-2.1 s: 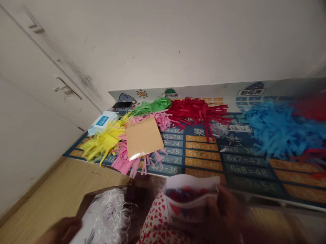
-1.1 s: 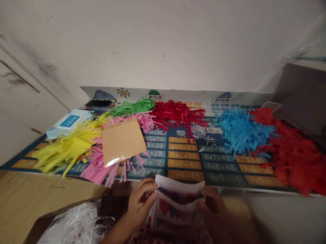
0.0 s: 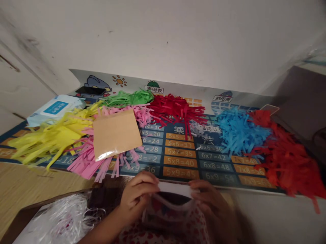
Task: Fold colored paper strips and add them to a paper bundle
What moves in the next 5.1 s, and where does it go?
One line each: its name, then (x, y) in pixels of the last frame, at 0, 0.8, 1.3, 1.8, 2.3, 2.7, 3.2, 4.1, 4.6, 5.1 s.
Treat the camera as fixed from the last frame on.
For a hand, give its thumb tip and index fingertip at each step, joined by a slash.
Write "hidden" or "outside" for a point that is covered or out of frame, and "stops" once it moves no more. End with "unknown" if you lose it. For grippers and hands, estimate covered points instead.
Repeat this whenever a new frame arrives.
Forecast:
clear plastic packet with printed card: (172, 202) (171, 209) (167, 209) (167, 206) (178, 203) (183, 197) (182, 202) (183, 202) (183, 215) (181, 218)
left hand: (153, 192)/(160, 191) (160, 195)/(161, 189) (158, 208)/(165, 195) (152, 204)/(163, 192) (176, 210)/(171, 193) (175, 203)/(184, 181) (183, 199)/(189, 187) (194, 207)/(192, 197) (192, 211)/(192, 209) (193, 223)/(193, 217)
right hand: (197, 198)/(193, 196) (193, 198)/(190, 193) (182, 200)/(173, 194) (177, 208)/(170, 199) (178, 201)/(176, 202) (182, 206)/(180, 191) (179, 208)/(181, 202) (176, 206)/(178, 200) (173, 217)/(177, 209) (168, 228)/(174, 207)

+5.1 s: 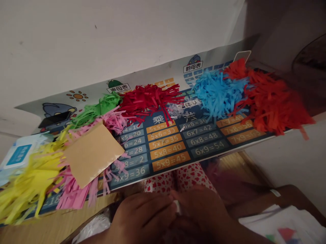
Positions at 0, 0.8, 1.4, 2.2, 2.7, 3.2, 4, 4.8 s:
clear plastic packet with printed card: (177, 208) (179, 215) (170, 194) (169, 171) (163, 173) stops
tan paper envelope: (93, 153) (93, 153) (93, 153) (93, 153) (106, 153) (92, 149) (126, 126) (149, 125)
left hand: (173, 219)/(177, 209) (172, 216)/(176, 215) (151, 201)/(158, 194) (146, 181)/(145, 174) (80, 139)/(77, 137) (47, 131)/(55, 131) (59, 106)/(100, 113) (77, 110)/(105, 105)
right hand: (167, 223)/(170, 199) (168, 227)/(172, 206) (182, 192)/(178, 185) unknown

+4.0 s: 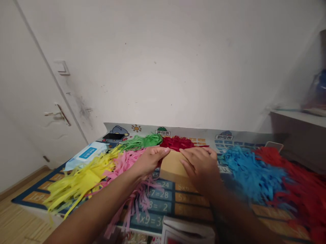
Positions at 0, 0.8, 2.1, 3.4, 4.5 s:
clear plastic packet with printed card: (187, 232) (187, 232) outside outside outside
tan paper envelope: (177, 167) (190, 174) (215, 171) stops
left hand: (171, 149)/(176, 156) (175, 153)/(177, 151) outside outside outside
right hand: (184, 158)/(181, 152) (211, 163)/(219, 141) outside/(274, 234) outside outside

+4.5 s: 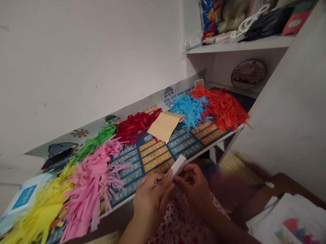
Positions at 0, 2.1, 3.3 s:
clear plastic packet with printed card: (176, 168) outside hidden
left hand: (169, 185)/(172, 170) outside (117, 230)/(126, 225)
right hand: (178, 175)/(186, 170) (144, 234)/(137, 222) (222, 161)/(226, 164)

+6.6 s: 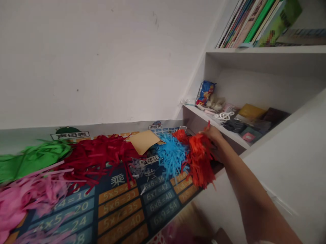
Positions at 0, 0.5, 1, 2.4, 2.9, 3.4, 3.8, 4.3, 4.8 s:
orange fringed paper sheet: (200, 150) (171, 154) (149, 156) hidden (54, 214) (83, 215) (124, 218) (122, 226) (121, 218)
orange fringed paper sheet: (203, 166) (186, 170) (165, 159) (113, 200) (198, 161) hidden hidden hidden hidden
right hand: (200, 128)/(202, 131) (157, 137)/(169, 141) (143, 143)/(156, 147) (127, 200)/(120, 195) (199, 149)/(200, 145) unknown

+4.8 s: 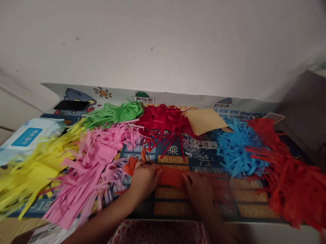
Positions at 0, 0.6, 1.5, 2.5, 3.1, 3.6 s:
orange fringed paper sheet: (172, 177) (171, 176) (176, 175) (172, 171) (176, 169) (173, 177)
left hand: (160, 169)/(158, 172) (159, 168)/(157, 170) (163, 175)/(164, 177) (162, 164)/(157, 167) (166, 173)/(169, 170) (159, 177)/(163, 180)
right hand: (184, 174)/(184, 177) (182, 171)/(183, 174) (189, 181)/(182, 178) (183, 173)/(185, 173) (188, 174)/(186, 175) (186, 179)/(184, 180)

